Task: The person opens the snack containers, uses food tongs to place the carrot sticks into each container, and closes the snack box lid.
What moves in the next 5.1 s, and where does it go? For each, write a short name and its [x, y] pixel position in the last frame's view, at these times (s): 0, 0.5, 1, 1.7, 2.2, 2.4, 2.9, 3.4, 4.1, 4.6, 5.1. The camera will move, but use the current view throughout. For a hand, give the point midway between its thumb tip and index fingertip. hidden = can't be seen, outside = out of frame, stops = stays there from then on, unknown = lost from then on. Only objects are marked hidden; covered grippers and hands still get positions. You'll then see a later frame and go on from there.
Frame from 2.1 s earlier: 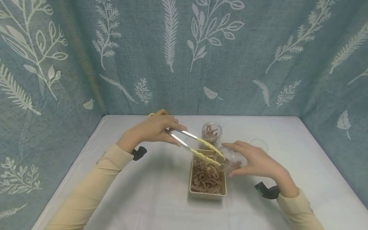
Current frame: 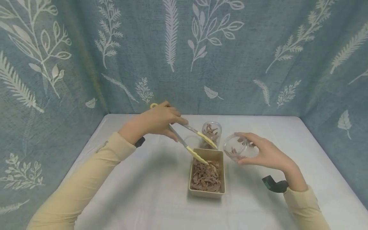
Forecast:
metal tongs with yellow tips: [185, 133] [191, 140] [197, 140] [206, 142] [209, 143] [209, 143] [204, 143] [197, 144] [191, 147] [188, 144] [183, 140]
left hand: [176, 132] [183, 140] [190, 140] [198, 144] [200, 145] [199, 145] [197, 144] [189, 144] [182, 146] [178, 143] [172, 139]
right hand: [228, 146] [227, 147] [225, 148] [225, 148] [225, 149] [225, 148] [225, 148] [224, 149] [225, 149] [227, 149] [225, 153]

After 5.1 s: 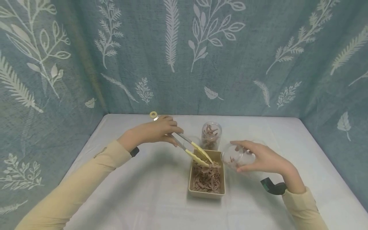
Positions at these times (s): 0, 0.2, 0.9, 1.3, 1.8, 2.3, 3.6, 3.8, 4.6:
metal tongs with yellow tips: [183, 141] [181, 139] [185, 136] [190, 138] [188, 136] [185, 138] [206, 143] [206, 142] [201, 143]
clear plastic jar: [238, 156] [238, 158] [231, 162] [228, 162] [235, 157] [242, 144] [239, 144] stops
left hand: [172, 140] [170, 139] [173, 135] [179, 138] [176, 135] [176, 139] [198, 144] [199, 144] [196, 143]
right hand: [225, 154] [224, 156] [216, 159] [214, 159] [220, 155] [233, 140] [230, 141] stops

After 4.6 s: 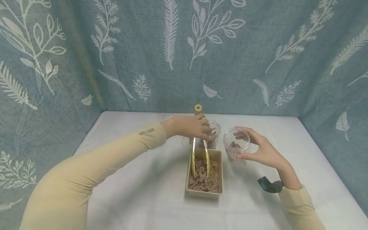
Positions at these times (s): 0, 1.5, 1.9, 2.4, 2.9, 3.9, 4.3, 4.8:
metal tongs with yellow tips: [200, 142] [190, 141] [187, 142] [183, 140] [181, 140] [182, 139] [184, 143] [182, 146]
clear plastic jar: [236, 144] [237, 143] [237, 145] [244, 147] [240, 153] [229, 158] [228, 158] [225, 161]
left hand: [194, 142] [181, 140] [177, 140] [173, 140] [171, 139] [171, 140] [173, 144] [174, 147]
right hand: [228, 141] [228, 140] [228, 140] [233, 141] [228, 150] [215, 157] [214, 157] [210, 158]

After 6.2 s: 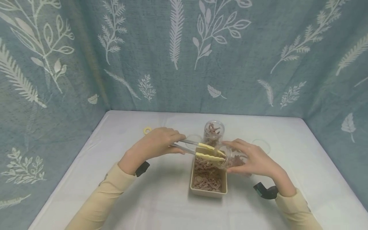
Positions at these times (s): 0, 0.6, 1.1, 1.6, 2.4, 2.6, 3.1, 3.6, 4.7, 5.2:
metal tongs with yellow tips: [186, 145] [191, 144] [193, 143] [189, 143] [181, 143] [178, 143] [178, 147] [177, 159] [181, 168] [186, 167]
clear plastic jar: [232, 158] [230, 158] [231, 158] [232, 157] [241, 151] [244, 146] [249, 136] [253, 135] stops
left hand: [177, 147] [182, 145] [185, 145] [180, 144] [171, 144] [169, 145] [168, 148] [169, 157] [173, 171] [179, 170]
right hand: [217, 156] [216, 156] [216, 156] [217, 155] [230, 146] [236, 140] [242, 131] [247, 129] stops

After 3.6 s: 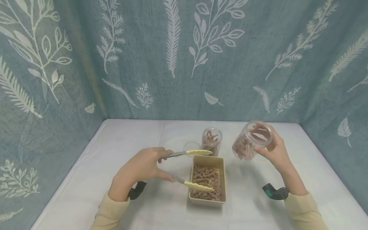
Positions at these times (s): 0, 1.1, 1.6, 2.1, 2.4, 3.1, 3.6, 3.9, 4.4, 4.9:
metal tongs with yellow tips: [176, 166] [180, 175] [185, 174] [188, 167] [188, 167] [188, 168] [187, 168] [186, 167] [189, 167] [190, 166]
left hand: [168, 165] [172, 179] [178, 177] [181, 166] [179, 166] [181, 169] [179, 169] [177, 169] [180, 167] [182, 166]

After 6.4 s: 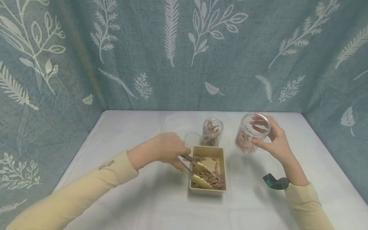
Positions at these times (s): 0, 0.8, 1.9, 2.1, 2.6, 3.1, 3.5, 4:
metal tongs with yellow tips: [185, 162] [184, 159] [176, 156] [176, 156] [174, 155] [177, 154] [178, 153] [187, 153]
clear plastic jar: [252, 132] [253, 132] [242, 149] [242, 149] [239, 155] [236, 159] [233, 160] [226, 161]
bunch of brown snack sticks: hidden hidden [209, 165] [209, 164] [209, 158] [213, 157] [213, 157] [219, 159]
left hand: [176, 163] [174, 161] [167, 159] [167, 158] [165, 157] [168, 156] [169, 155] [177, 154]
right hand: [243, 127] [244, 127] [230, 146] [229, 147] [224, 153] [218, 159] [216, 159] [211, 161]

